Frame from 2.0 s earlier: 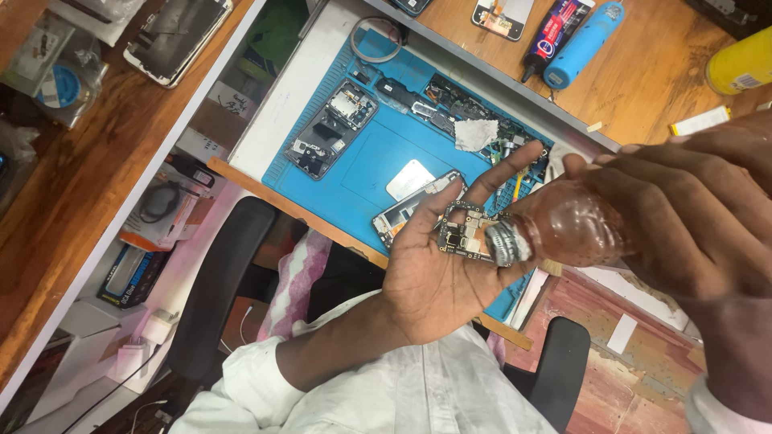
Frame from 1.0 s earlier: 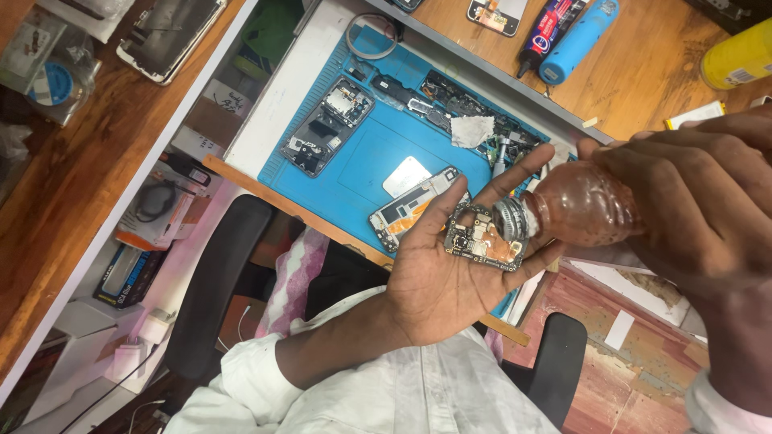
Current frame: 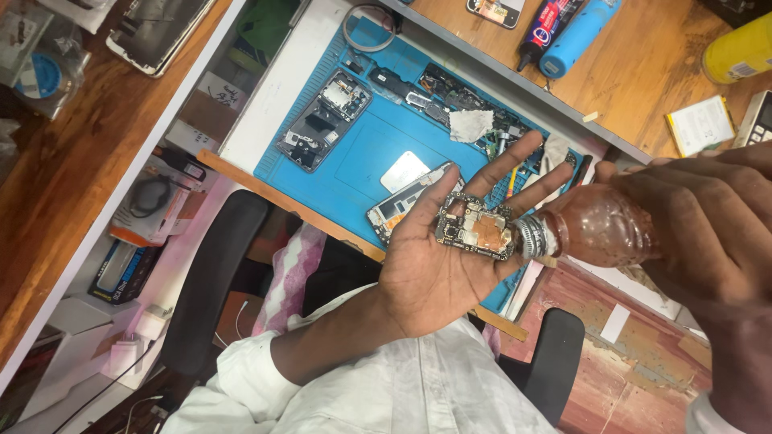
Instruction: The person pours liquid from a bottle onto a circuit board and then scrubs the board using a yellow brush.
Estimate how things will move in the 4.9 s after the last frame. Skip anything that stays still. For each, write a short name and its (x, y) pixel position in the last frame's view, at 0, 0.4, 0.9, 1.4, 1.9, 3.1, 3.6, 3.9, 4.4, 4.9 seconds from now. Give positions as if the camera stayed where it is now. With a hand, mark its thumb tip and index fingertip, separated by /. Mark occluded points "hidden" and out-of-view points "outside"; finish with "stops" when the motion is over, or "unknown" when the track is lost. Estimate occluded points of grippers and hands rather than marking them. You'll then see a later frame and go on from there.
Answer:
brownish plastic bottle: (627, 224) (611, 195) (615, 164) (704, 116) (738, 86) stops
small phone circuit board: (476, 228) (454, 196) (444, 191) (403, 180) (415, 196) (446, 202) (459, 212) (446, 199) (447, 190) (449, 196)
yellow and pink toothbrush: (509, 193) (509, 193) (509, 193) (509, 193) (509, 193) (462, 255) (493, 237) (482, 253) (474, 259) (478, 245)
left hand: (451, 161)/(534, 142) (428, 134)/(508, 117) (426, 129)/(503, 112) (381, 119)/(462, 99) (399, 142)/(469, 119) (433, 163)/(496, 157) (442, 156)/(518, 170) (425, 142)/(495, 148) (423, 145)/(483, 138) (425, 151)/(501, 135)
right hand: (605, 182)/(627, 182) (571, 162)/(605, 156) (542, 154)/(574, 132) (718, 65)/(728, 61) (591, 166)/(589, 164) (464, 283)/(469, 275) (491, 258)/(489, 251) (478, 276)/(479, 286) (478, 274)/(474, 263) (465, 262)/(469, 256)

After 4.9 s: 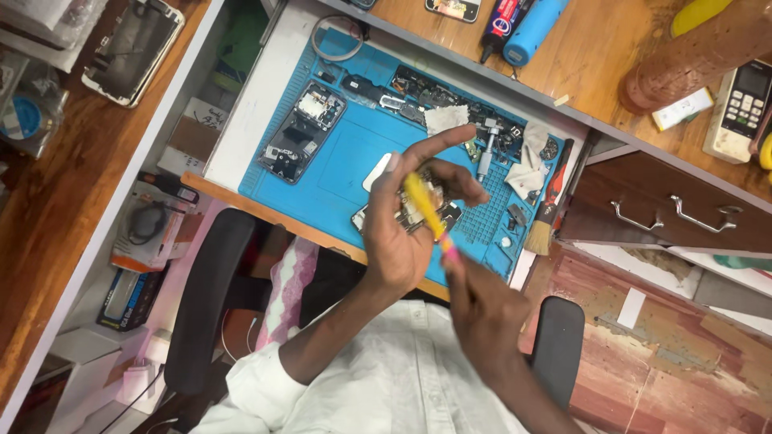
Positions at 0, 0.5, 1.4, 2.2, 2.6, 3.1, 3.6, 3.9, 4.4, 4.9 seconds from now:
small phone circuit board: (420, 199) (426, 191) (411, 196) (396, 195) (404, 200) (401, 197) (403, 198) (397, 200) (399, 195) (397, 191)
yellow and pink toothbrush: (448, 246) (438, 255) (475, 243) (465, 249) (454, 223) (462, 227) (430, 239) (450, 210) (418, 236) (410, 252)
left hand: (389, 158)/(465, 134) (391, 141)/(468, 133) (388, 151)/(450, 126) (367, 159)/(429, 117) (380, 160)/(439, 145) (384, 152)/(448, 147) (358, 147)/(449, 151) (353, 144)/(450, 143) (313, 149)/(447, 136) (323, 138)/(436, 134)
right hand: (450, 263)/(454, 256) (441, 268)/(445, 256) (469, 251)/(476, 239) (469, 241)/(452, 253) (460, 237)/(456, 234) (466, 233)/(469, 222) (436, 243)/(434, 240) (460, 228)/(456, 240) (430, 242)/(428, 232) (415, 255)/(421, 245)

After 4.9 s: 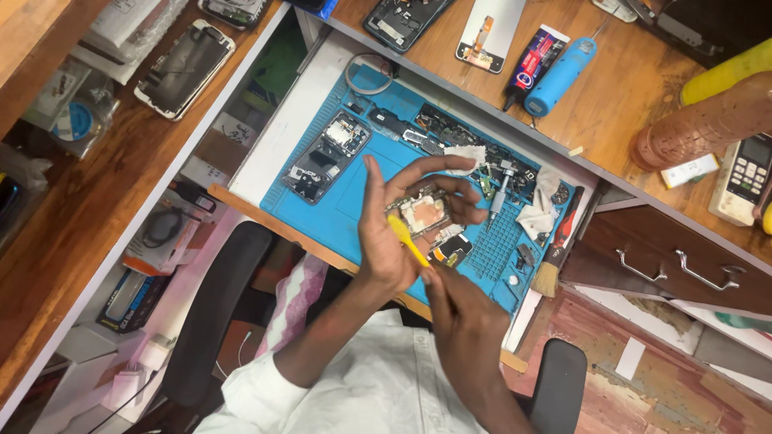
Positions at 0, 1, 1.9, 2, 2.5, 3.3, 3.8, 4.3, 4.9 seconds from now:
yellow and pink toothbrush: (432, 272) (447, 266) (460, 253) (439, 271) (456, 263) (462, 270) (460, 260) (435, 271) (501, 244)
left hand: (358, 157)/(463, 164) (403, 167)/(464, 195) (409, 174)/(446, 194) (399, 167)/(434, 182) (396, 163)/(425, 179) (393, 175)/(430, 185) (388, 163)/(440, 163) (399, 168)/(462, 168) (402, 166)/(472, 175)
right hand: (430, 276)/(436, 267) (446, 271)/(450, 262) (456, 257)/(460, 250) (433, 274)/(439, 266) (448, 265)/(458, 262) (457, 268)/(463, 262) (456, 261)/(462, 250) (430, 272)/(436, 263) (500, 247)/(482, 261)

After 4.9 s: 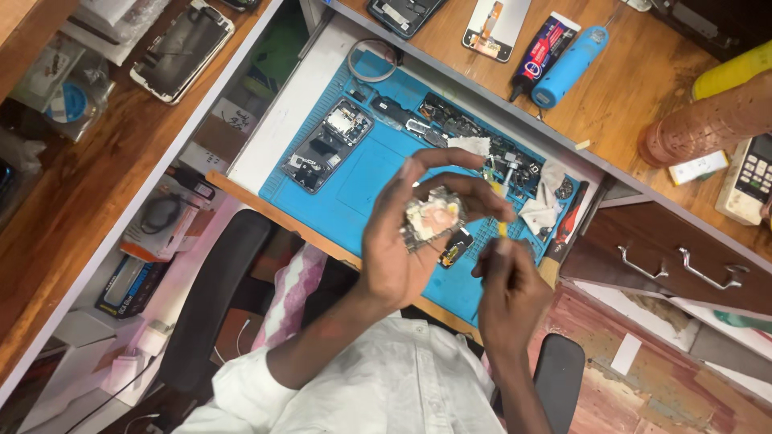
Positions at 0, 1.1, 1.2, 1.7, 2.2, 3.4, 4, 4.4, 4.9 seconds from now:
small phone circuit board: (432, 217) (415, 217) (415, 216) (415, 214) (426, 215) (419, 222) (407, 213) (418, 209) (413, 212)
yellow and pink toothbrush: (502, 241) (467, 236) (465, 233) (463, 237) (445, 250) (470, 241) (423, 262) (430, 266) (444, 254)
left hand: (406, 160)/(476, 170) (374, 160)/(461, 169) (377, 159)/(463, 171) (394, 160)/(463, 171) (407, 167)/(463, 181) (393, 167)/(473, 189) (365, 149)/(463, 158) (384, 146)/(460, 160) (378, 154)/(448, 173)
right hand: (501, 244)/(483, 258) (470, 260)/(463, 221) (463, 260)/(462, 219) (461, 262)/(458, 224) (443, 274)/(431, 237) (470, 257)/(460, 228) (422, 284)/(410, 254) (426, 284)/(418, 251) (443, 269)/(433, 233)

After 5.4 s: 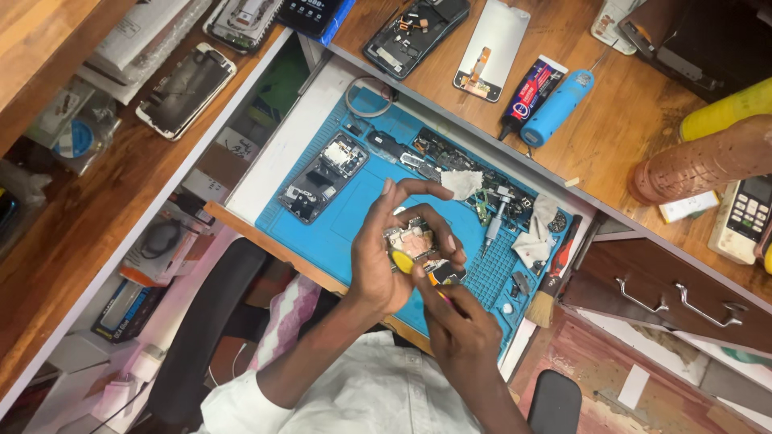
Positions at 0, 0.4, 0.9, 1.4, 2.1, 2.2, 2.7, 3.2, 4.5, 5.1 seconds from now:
small phone circuit board: (410, 242) (392, 232) (391, 226) (405, 232) (410, 229) (412, 229) (413, 222) (417, 250) (423, 263) (429, 262)
yellow and pink toothbrush: (439, 292) (437, 285) (429, 286) (453, 269) (458, 286) (453, 283) (445, 266) (507, 250) (507, 262) (655, 301)
left hand: (382, 182)/(444, 197) (349, 171)/(426, 186) (351, 170)/(427, 194) (358, 174)/(443, 199) (370, 164)/(439, 187) (372, 164)/(441, 186) (372, 169)/(422, 182) (469, 257)/(470, 229) (463, 253)/(461, 236) (414, 221)/(477, 208)
right hand: (430, 300)/(417, 269) (434, 292)/(426, 261) (424, 297)/(414, 269) (451, 279)/(451, 246) (418, 281)/(433, 270) (411, 276)/(428, 263) (418, 260)/(428, 253) (494, 242)/(474, 244) (486, 249)/(477, 253) (640, 291)/(628, 305)

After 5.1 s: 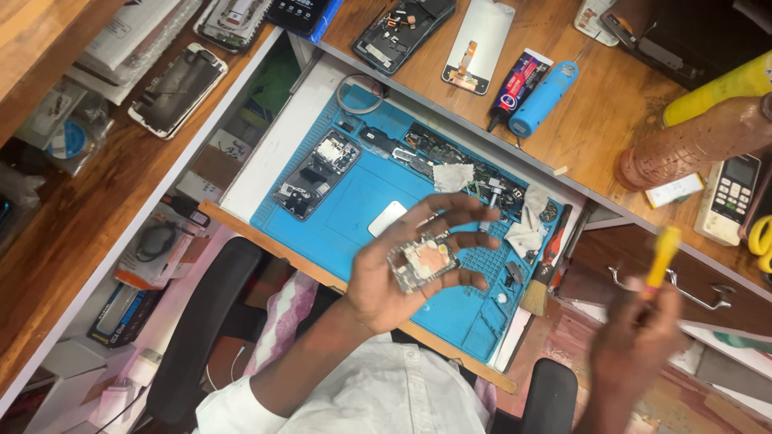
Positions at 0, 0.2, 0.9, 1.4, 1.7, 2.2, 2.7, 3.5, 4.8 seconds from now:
small phone circuit board: (422, 258) (412, 253) (407, 245) (401, 247) (396, 243) (404, 236) (412, 239) (409, 251) (399, 244)
yellow and pink toothbrush: (649, 292) (704, 319) (461, 284) (460, 278) (459, 283) (537, 308) (486, 299) (465, 280) (459, 286)
left hand: (406, 218)/(468, 204) (391, 224)/(463, 186) (410, 209)/(466, 192) (399, 209)/(450, 204) (389, 205)/(427, 204) (392, 187)/(441, 195) (402, 189)/(454, 204) (407, 204)/(463, 219) (389, 189)/(453, 193)
right hand: (633, 283)/(623, 297) (668, 305)/(691, 310) (453, 295)/(452, 289) (456, 291)/(452, 279) (456, 286)/(455, 273) (505, 286)/(503, 285) (462, 298)/(459, 278) (463, 282)/(450, 293) (452, 288)/(454, 276)

